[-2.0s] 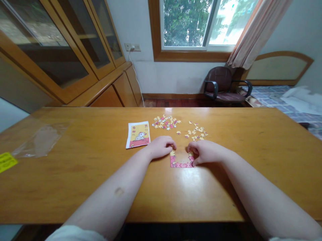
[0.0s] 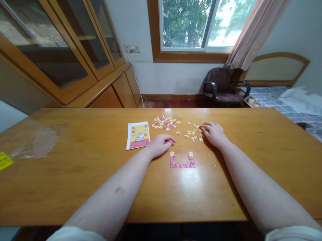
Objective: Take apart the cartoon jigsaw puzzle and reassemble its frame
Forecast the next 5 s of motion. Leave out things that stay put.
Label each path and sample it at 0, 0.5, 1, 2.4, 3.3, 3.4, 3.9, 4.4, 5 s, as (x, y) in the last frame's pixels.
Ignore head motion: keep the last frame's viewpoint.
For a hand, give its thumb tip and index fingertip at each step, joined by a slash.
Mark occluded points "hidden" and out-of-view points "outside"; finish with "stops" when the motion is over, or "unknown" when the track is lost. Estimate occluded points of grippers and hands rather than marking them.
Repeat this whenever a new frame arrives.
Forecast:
yellow and red puzzle piece: (206, 134) (206, 134) (205, 134) (186, 142) (186, 142) (186, 142) (183, 141) stops
left hand: (170, 142)/(175, 144) (170, 143)/(175, 144) (170, 142)/(175, 144) (172, 144)/(176, 145) (175, 147)/(180, 143) (176, 149)/(180, 141) stops
right hand: (204, 130)/(200, 127) (213, 130)/(207, 129) (207, 133)/(205, 133) (189, 141)/(188, 143) (188, 142)/(187, 142) (188, 142)/(187, 143) (184, 142)/(185, 142) (184, 142)/(185, 142) (187, 142)/(185, 143)

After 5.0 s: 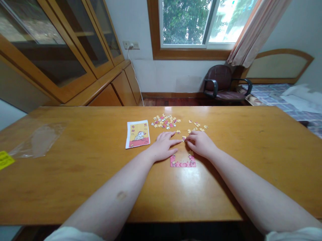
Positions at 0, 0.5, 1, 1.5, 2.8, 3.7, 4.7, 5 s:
pale yellow and pink puzzle piece: (178, 131) (178, 131) (178, 131) (178, 131) (178, 131) (178, 131) (172, 134) hidden
small yellow puzzle edge piece: (190, 121) (190, 121) (190, 121) (190, 121) (183, 130) (181, 133) (179, 137) (177, 140)
left hand: (177, 150)/(182, 142) (175, 144)/(179, 141) (173, 141)/(176, 141) (172, 140)/(175, 141) (173, 140)/(176, 140) (175, 143)/(178, 141) (171, 139)/(173, 137) (171, 139)/(175, 136)
right hand: (187, 141)/(186, 142) (190, 138)/(188, 139) (189, 139)/(186, 139) (198, 130)/(197, 129) (185, 139)/(183, 130) (183, 142)/(180, 133) (183, 142)/(181, 140) (181, 145)/(179, 142)

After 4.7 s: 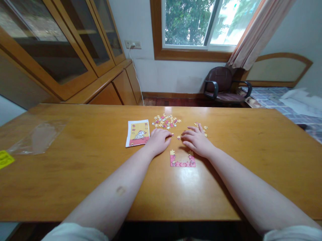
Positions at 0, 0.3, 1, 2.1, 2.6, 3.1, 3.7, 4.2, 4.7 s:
small yellow puzzle edge piece: (179, 137) (178, 140) (175, 142) (173, 140) stops
left hand: (171, 138)/(173, 137) (171, 139)/(175, 136) (175, 144)/(174, 142) (171, 139)/(175, 135) (171, 138)/(174, 134) (170, 139)/(174, 134) (170, 139)/(174, 135) (170, 139)/(174, 135) (169, 136)/(173, 134)
right hand: (183, 142)/(181, 140) (181, 145)/(179, 142) (181, 149)/(177, 144) (179, 153)/(174, 142) (178, 153)/(173, 141) (191, 135)/(189, 135) (192, 137)/(187, 138) (212, 126)/(210, 125) (213, 127)/(209, 127)

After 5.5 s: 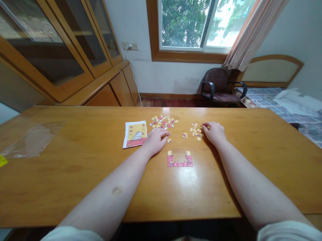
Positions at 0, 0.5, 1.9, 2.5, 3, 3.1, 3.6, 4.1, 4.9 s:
yellow puzzle edge piece: hidden (198, 128) (193, 132) (184, 143) stops
right hand: (204, 126)/(204, 126) (204, 127)/(199, 126) (196, 132)/(194, 132) (189, 141)/(182, 143) (191, 142)/(185, 140) (191, 144)/(185, 142) (190, 144)/(188, 144) stops

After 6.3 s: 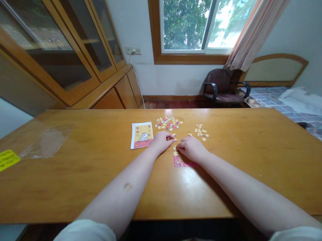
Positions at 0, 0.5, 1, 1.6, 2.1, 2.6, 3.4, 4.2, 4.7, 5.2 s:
pink assembled puzzle border section: (185, 165) (185, 165) (176, 164) (178, 165) (187, 166) stops
right hand: (179, 148)/(178, 150) (178, 149)/(177, 150) (178, 167)/(177, 163) (180, 164)/(178, 156) (205, 131)/(203, 132) (206, 127)/(203, 126) (203, 129)/(201, 130) stops

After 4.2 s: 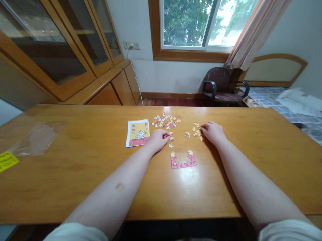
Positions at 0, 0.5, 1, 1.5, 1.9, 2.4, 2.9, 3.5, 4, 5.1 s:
yellow puzzle edge piece: (200, 128) (201, 128) (200, 128) (198, 129) (188, 141) stops
small yellow puzzle piece: hidden hidden hidden hidden hidden hidden hidden (203, 134) (204, 134) (188, 137)
left hand: (169, 137)/(170, 139) (170, 137)/(170, 139) (170, 137)/(170, 139) (170, 137)/(170, 139) (170, 137)/(170, 139) (169, 137)/(171, 135) (169, 137)/(171, 135) (169, 137)/(171, 135) (169, 136)/(171, 135) (187, 154)/(187, 144)
right hand: (202, 128)/(201, 129) (203, 128)/(200, 128) (203, 129)/(201, 128) (199, 130)/(198, 129) (190, 141)/(190, 142) (190, 134)/(190, 135) (199, 129)/(196, 128) (208, 135)/(202, 134) (206, 137)/(206, 137) (190, 137)/(189, 137)

